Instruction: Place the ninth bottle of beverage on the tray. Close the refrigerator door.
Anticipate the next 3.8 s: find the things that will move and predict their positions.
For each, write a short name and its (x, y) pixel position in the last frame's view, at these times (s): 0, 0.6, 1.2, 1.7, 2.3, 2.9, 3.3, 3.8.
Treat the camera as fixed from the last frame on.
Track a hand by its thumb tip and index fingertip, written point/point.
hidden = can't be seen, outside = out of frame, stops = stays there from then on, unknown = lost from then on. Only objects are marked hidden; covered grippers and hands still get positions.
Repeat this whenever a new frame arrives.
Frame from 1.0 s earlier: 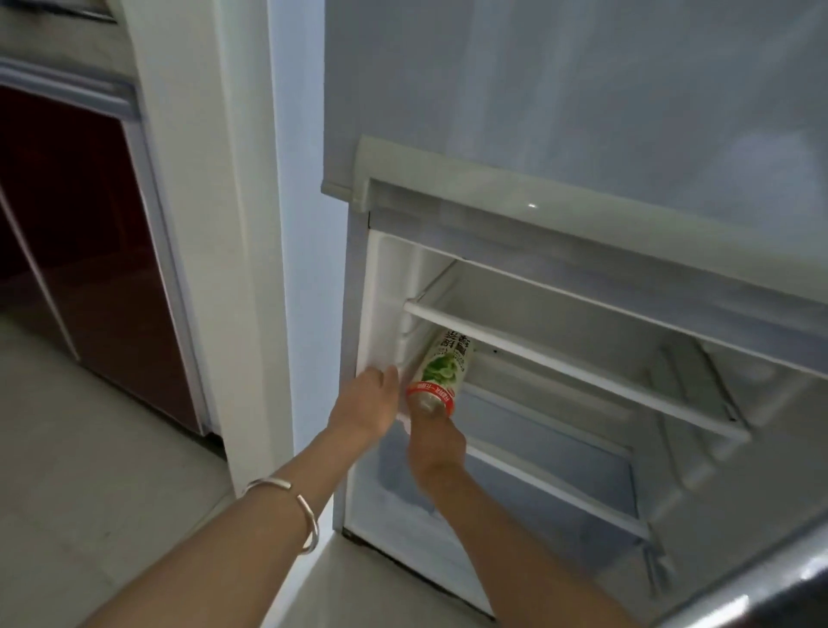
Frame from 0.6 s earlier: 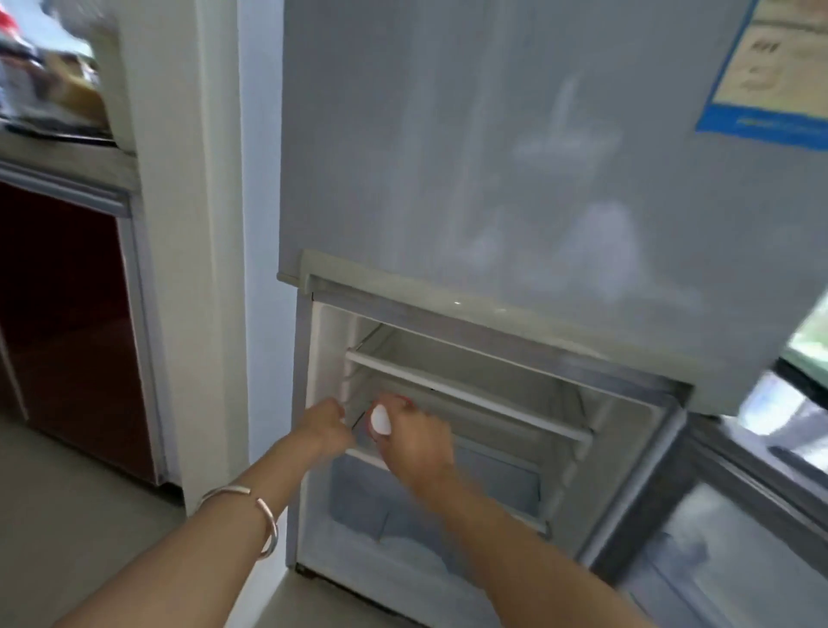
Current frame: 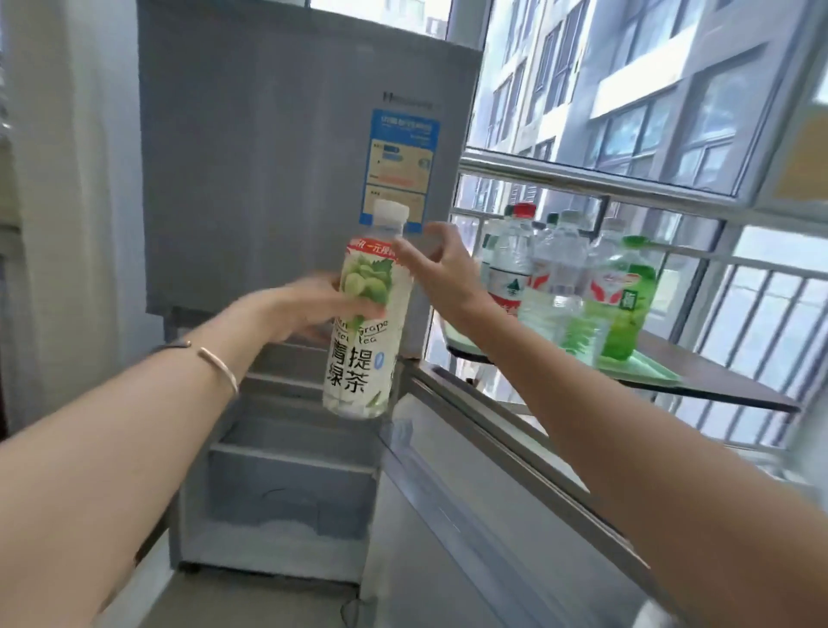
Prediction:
green grape tea bottle: (369, 317) (714, 232) (656, 287) (650, 306) (650, 306) hidden hidden hidden
gray lower refrigerator door: (492, 511) (492, 511) (492, 511) (543, 560) (525, 594) (300, 518) (320, 466) (316, 455)
left hand: (386, 319)/(380, 303) (689, 271)/(663, 282) (664, 322)/(650, 337) (549, 426)/(540, 438) (489, 461)/(492, 439) (279, 390)/(282, 405) (266, 399)/(284, 343) (273, 402)/(284, 338)
right hand: (390, 242)/(419, 234) (661, 288)/(701, 277) (630, 332)/(657, 322) (575, 399)/(570, 399) (502, 434)/(483, 409) (320, 379)/(316, 395) (290, 386)/(313, 355) (286, 390)/(312, 343)

